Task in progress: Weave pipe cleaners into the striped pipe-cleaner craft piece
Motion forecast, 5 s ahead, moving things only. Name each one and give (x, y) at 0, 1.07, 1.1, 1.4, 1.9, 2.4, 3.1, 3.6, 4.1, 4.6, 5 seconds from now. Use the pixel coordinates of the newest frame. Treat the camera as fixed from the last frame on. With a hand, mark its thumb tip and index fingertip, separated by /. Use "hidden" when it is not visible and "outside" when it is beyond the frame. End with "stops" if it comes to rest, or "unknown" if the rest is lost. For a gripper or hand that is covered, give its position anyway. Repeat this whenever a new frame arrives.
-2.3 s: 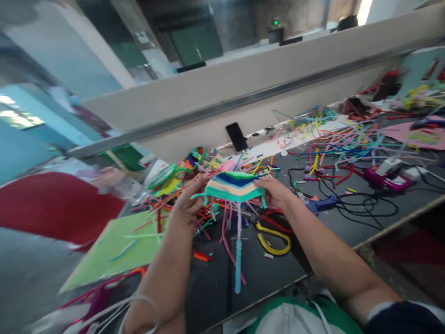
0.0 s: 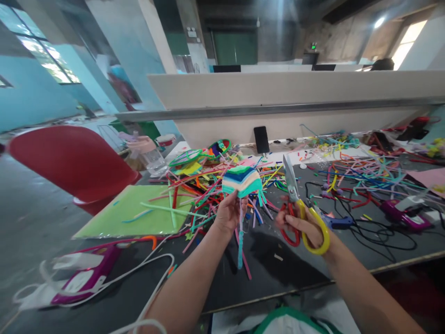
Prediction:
striped pipe-cleaner craft piece: (242, 181) (256, 187) (256, 187) (259, 190) (264, 194) (165, 199) (219, 171) (223, 173) (231, 175) (222, 173) (235, 177)
scissors with red and yellow handles: (297, 203) (299, 198) (299, 198) (301, 199) (304, 201) (296, 203) (287, 206) (269, 215) (274, 213) stops
left hand: (237, 191)/(243, 192) (251, 197)/(255, 194) (251, 197)/(255, 195) (252, 199)/(255, 199) (252, 203)/(256, 202) (188, 191)/(205, 188) (219, 184)/(227, 181) (223, 185)/(229, 183) (230, 187)/(236, 184) (224, 186)/(230, 183) (233, 188)/(240, 185)
right hand: (290, 217)/(282, 200) (283, 204)/(287, 193) (284, 204)/(287, 192) (286, 205)/(289, 190) (289, 208)/(290, 192) (283, 207)/(285, 195) (282, 215)/(275, 207) (277, 228)/(262, 223) (277, 223)/(264, 218) stops

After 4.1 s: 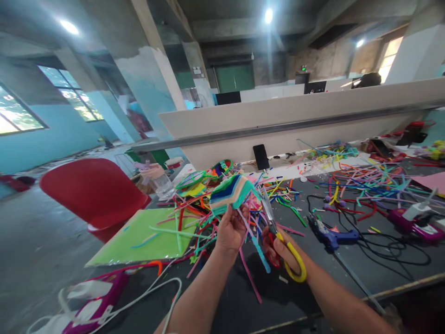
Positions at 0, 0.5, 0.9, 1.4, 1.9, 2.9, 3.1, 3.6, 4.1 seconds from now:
striped pipe-cleaner craft piece: (231, 195) (222, 193) (235, 197) (243, 200) (242, 200) (243, 199) (240, 200) (264, 213) (262, 210)
scissors with red and yellow handles: (274, 230) (270, 232) (272, 231) (277, 229) (276, 229) (277, 230) (274, 231) (304, 221) (305, 219)
left hand: (231, 207)/(236, 204) (225, 206)/(231, 202) (234, 207)/(240, 204) (244, 210)/(250, 207) (243, 209)/(247, 205) (243, 211)/(249, 208) (239, 210)/(245, 207) (256, 219)/(259, 221) (254, 218)/(257, 218)
right hand: (275, 241)/(264, 236) (273, 242)/(262, 238) (274, 242)/(264, 237) (277, 236)/(267, 231) (276, 237)/(267, 233) (277, 239)/(266, 232) (273, 239)/(265, 233) (286, 226)/(287, 214) (288, 225)/(288, 214)

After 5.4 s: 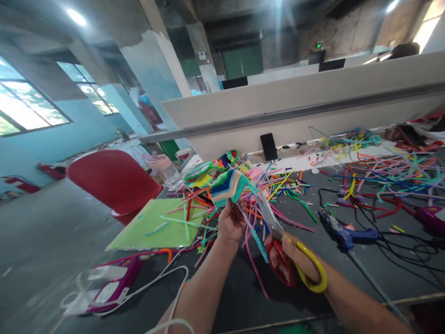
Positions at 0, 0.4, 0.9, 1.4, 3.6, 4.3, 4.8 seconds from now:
striped pipe-cleaner craft piece: (229, 188) (244, 192) (245, 193) (247, 193) (286, 209) (265, 217) (242, 210)
scissors with red and yellow handles: (278, 233) (284, 229) (284, 228) (286, 226) (335, 214) (323, 215) (305, 221)
left hand: (230, 200)/(235, 200) (243, 206)/(247, 202) (244, 205)/(249, 199) (246, 205)/(251, 202) (280, 215)/(276, 207) (270, 217)/(269, 207) (246, 211)/(246, 207)
right hand: (283, 239)/(269, 242) (288, 233)/(273, 236) (287, 234)/(272, 233) (288, 232)/(274, 234) (314, 211)/(314, 202) (302, 219)/(307, 206) (291, 232)/(289, 216)

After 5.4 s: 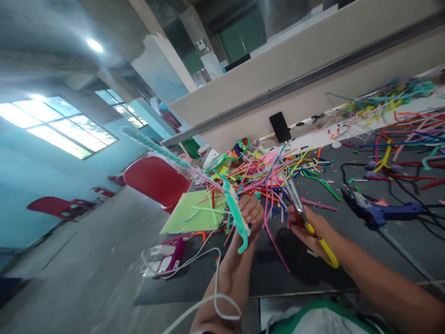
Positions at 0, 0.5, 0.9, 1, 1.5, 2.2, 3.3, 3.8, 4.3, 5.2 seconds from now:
striped pipe-cleaner craft piece: (234, 208) (261, 195) (269, 196) (269, 195) (256, 189) (255, 188) (257, 188) (251, 187) (248, 186) (246, 167)
scissors with red and yellow handles: (302, 216) (327, 198) (324, 200) (324, 201) (299, 208) (297, 210) (300, 211) (306, 197) (299, 202) (289, 210)
left hand: (236, 195)/(248, 206) (261, 196)/(257, 186) (270, 198)/(265, 186) (270, 198)/(266, 187) (256, 189)/(255, 180) (255, 188)/(252, 178) (260, 188)/(255, 179) (254, 187)/(248, 179) (256, 189)/(251, 184) (246, 166)/(243, 156)
right hand: (293, 226)/(287, 213) (315, 205)/(308, 192) (305, 213)/(307, 195) (304, 212)/(306, 194) (297, 232)/(289, 214) (289, 223)/(287, 216) (291, 222)/(293, 220) (294, 209)/(298, 203) unknown

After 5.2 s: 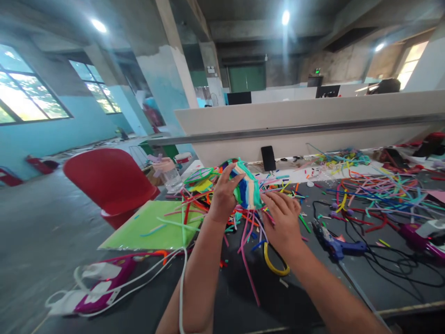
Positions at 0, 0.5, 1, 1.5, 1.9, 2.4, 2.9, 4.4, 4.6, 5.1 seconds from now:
striped pipe-cleaner craft piece: (245, 186) (284, 175) (277, 192) (275, 194) (271, 203) (271, 205) (265, 211) (271, 189) stops
left hand: (245, 185)/(246, 176) (237, 176)/(226, 159) (255, 194)/(255, 187) (256, 193)/(258, 193) (258, 196)/(256, 200) (254, 191)/(257, 192) (258, 199)/(257, 204) (244, 194)/(246, 201) (244, 193)/(246, 200) (246, 190)/(243, 198)
right hand: (268, 211)/(261, 197) (303, 189)/(301, 184) (295, 198)/(293, 194) (293, 200)/(290, 198) (294, 197)/(289, 199) (294, 197)/(291, 200) (287, 200)/(283, 204) (295, 200)/(293, 199) stops

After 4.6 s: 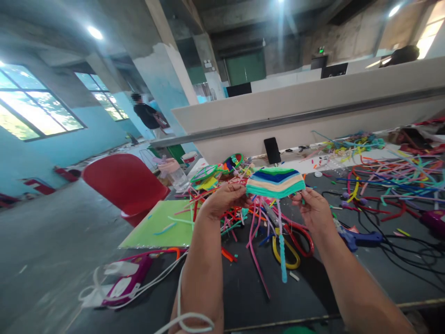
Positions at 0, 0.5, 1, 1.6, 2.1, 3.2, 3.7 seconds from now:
striped pipe-cleaner craft piece: (275, 183) (273, 180) (284, 174) (274, 180) (274, 182) (285, 183) (297, 178)
left hand: (247, 190)/(249, 196) (247, 186)/(245, 195) (252, 191)/(266, 183) (275, 192)/(273, 194) (274, 193)/(273, 194) (283, 195)/(279, 200) (279, 191)/(282, 189)
right hand: (302, 192)/(300, 192) (300, 193)/(299, 195) (307, 189)/(306, 191) (304, 188)/(298, 189) (300, 190)/(298, 194) (284, 201)/(284, 202) (292, 199)/(292, 197)

